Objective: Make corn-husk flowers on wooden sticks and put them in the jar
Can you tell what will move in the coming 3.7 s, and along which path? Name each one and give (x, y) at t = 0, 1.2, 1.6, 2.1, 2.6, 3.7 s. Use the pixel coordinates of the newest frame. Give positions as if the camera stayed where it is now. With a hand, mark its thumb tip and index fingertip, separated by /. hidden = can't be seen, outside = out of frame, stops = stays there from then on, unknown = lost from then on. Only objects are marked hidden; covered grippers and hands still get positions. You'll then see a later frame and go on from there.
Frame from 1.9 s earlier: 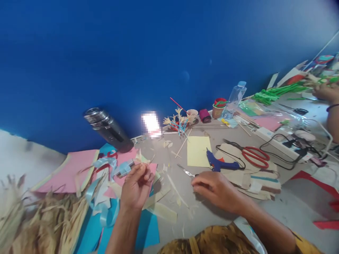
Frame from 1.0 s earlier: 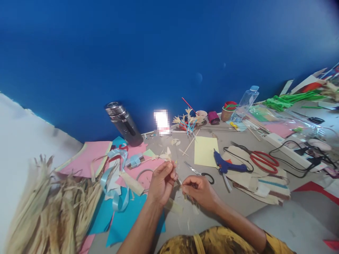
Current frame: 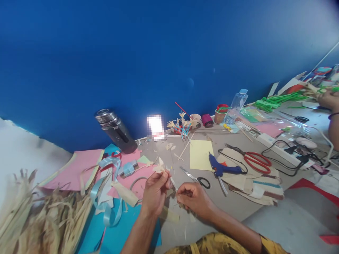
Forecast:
corn-husk flower on a stick: (160, 168) (179, 156) (172, 161) (175, 162) (175, 170) (169, 180)
left hand: (167, 172)/(166, 175) (166, 180)/(164, 183) (173, 180)/(172, 183) (176, 191)/(177, 202) (158, 192)/(158, 199) (162, 202)/(158, 224)
right hand: (177, 198)/(178, 200) (195, 187)/(194, 189) (195, 187)/(194, 188) (194, 187)/(194, 186) (205, 189)/(203, 192) (211, 196)/(209, 200)

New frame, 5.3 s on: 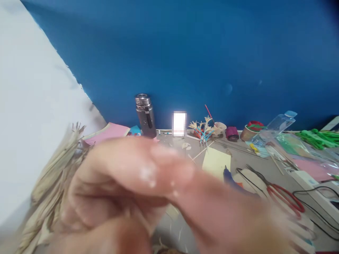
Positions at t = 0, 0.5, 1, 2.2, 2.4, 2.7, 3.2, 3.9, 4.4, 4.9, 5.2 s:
roll of white tape: hidden hidden (158, 150) (168, 165) (173, 168) (177, 171) (181, 181) (181, 182) (165, 182) (163, 185) (163, 180)
right hand: (208, 215)/(202, 218) (205, 207)/(204, 213) (204, 204)/(203, 211) (183, 199)/(176, 203) (191, 184)/(185, 188) (188, 191)/(189, 183) (200, 192)/(195, 186) (196, 211)/(192, 215) (183, 240)/(188, 248) (174, 238)/(179, 243) (182, 227)/(178, 237)

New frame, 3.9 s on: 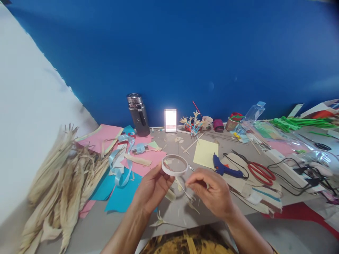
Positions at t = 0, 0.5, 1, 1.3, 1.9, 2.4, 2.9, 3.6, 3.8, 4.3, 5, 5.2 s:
roll of white tape: (175, 165) (161, 166) (160, 167) (159, 163) (162, 162) (176, 161) (183, 162) (175, 168) (170, 171) (170, 179) (168, 198) (165, 203)
left hand: (163, 163)/(166, 161) (155, 161)/(155, 161) (155, 158)/(156, 158) (154, 153)/(154, 154) (156, 152)/(158, 153) (169, 161)/(168, 165) (174, 173)/(173, 165) (167, 171)/(170, 172) (159, 169)/(159, 171) (166, 169)/(167, 162) (173, 177)/(181, 178) (173, 181)/(178, 184)
right hand: (188, 181)/(185, 187) (178, 202)/(183, 210) (172, 205)/(177, 210) (178, 197)/(175, 205) (179, 190)/(177, 198) (176, 174)/(178, 175) (178, 172)/(178, 175) (178, 178)/(176, 175) (177, 183)/(174, 184) (173, 186)/(173, 187) (181, 174)/(180, 178) (180, 174)/(179, 179)

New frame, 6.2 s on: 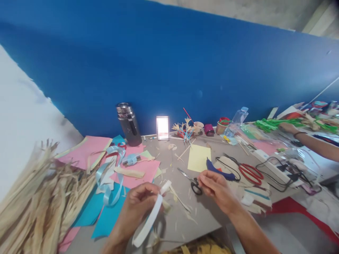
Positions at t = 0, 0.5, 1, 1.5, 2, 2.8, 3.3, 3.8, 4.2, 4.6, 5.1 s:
roll of white tape: (148, 221) (145, 218) (147, 215) (156, 218) (147, 223) hidden hidden (128, 200) stops
black-handled scissors: (192, 182) (193, 183) (193, 191) (183, 203) (176, 203) (176, 199) (182, 204) (190, 185) (193, 184) (191, 182) (191, 182)
small piece of white tape: hidden hidden hidden hidden hidden (150, 186) (155, 188) (181, 193) (193, 186) (183, 180) (185, 188)
left hand: (161, 196)/(158, 198) (160, 193)/(152, 190) (159, 189)/(155, 189) (164, 194)/(162, 191) (157, 197)/(154, 196) (145, 185)/(149, 186) (155, 180)/(154, 185) (180, 187)/(180, 193) (194, 184)/(194, 181) (182, 175)/(181, 181) (182, 184)/(181, 187)
right hand: (199, 177)/(199, 185) (199, 188)/(200, 186) (193, 200)/(193, 191) (179, 214)/(187, 208) (173, 214)/(188, 214) (179, 207)/(186, 208) (184, 214)/(190, 208) (189, 190)/(196, 191) (194, 190)/(195, 188) (193, 183)/(192, 185) (188, 187)/(191, 194)

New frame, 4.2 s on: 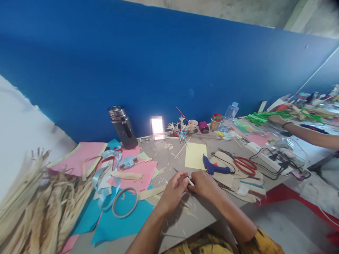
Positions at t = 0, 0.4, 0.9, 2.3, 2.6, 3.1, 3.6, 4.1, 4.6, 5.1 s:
black-handled scissors: (189, 180) (180, 174) stops
small piece of white tape: (190, 181) (180, 177) (181, 183) (149, 185) (151, 184) (165, 186) (178, 184) (178, 189) (178, 193) (177, 193)
left hand: (190, 179)/(191, 176) (179, 172)/(178, 178) (178, 180)/(178, 183) (149, 185)/(146, 191) (150, 185)/(148, 189) (163, 185)/(162, 190) (175, 185)/(177, 189) (179, 190)/(178, 193) (178, 193)/(178, 196) (176, 194)/(176, 197)
right hand: (192, 186)/(193, 184) (190, 179)/(189, 181) (185, 183)/(188, 189) (200, 181)/(200, 192) (187, 193)/(193, 202) (180, 194)/(179, 193) (180, 181)/(182, 188) (179, 185)/(183, 190) (178, 188)/(182, 192) (176, 188)/(180, 193)

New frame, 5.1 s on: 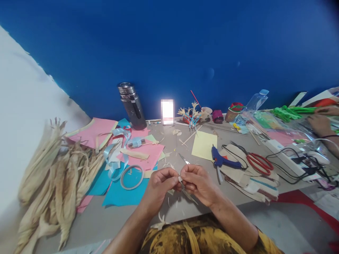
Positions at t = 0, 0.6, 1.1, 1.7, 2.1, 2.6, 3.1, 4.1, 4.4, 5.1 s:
small piece of white tape: (180, 179) (180, 180) (179, 180) (179, 177) (178, 175) (175, 173) (177, 174) (179, 177) (179, 175) (180, 180)
left hand: (180, 180)/(179, 183) (178, 180)/(178, 182) (179, 179)/(178, 182) (181, 179)/(179, 183) (179, 178)/(177, 182) (174, 173)/(171, 177) (176, 175)/(175, 179) (174, 175)/(173, 182) (175, 174)/(174, 181) (175, 176)/(175, 175)

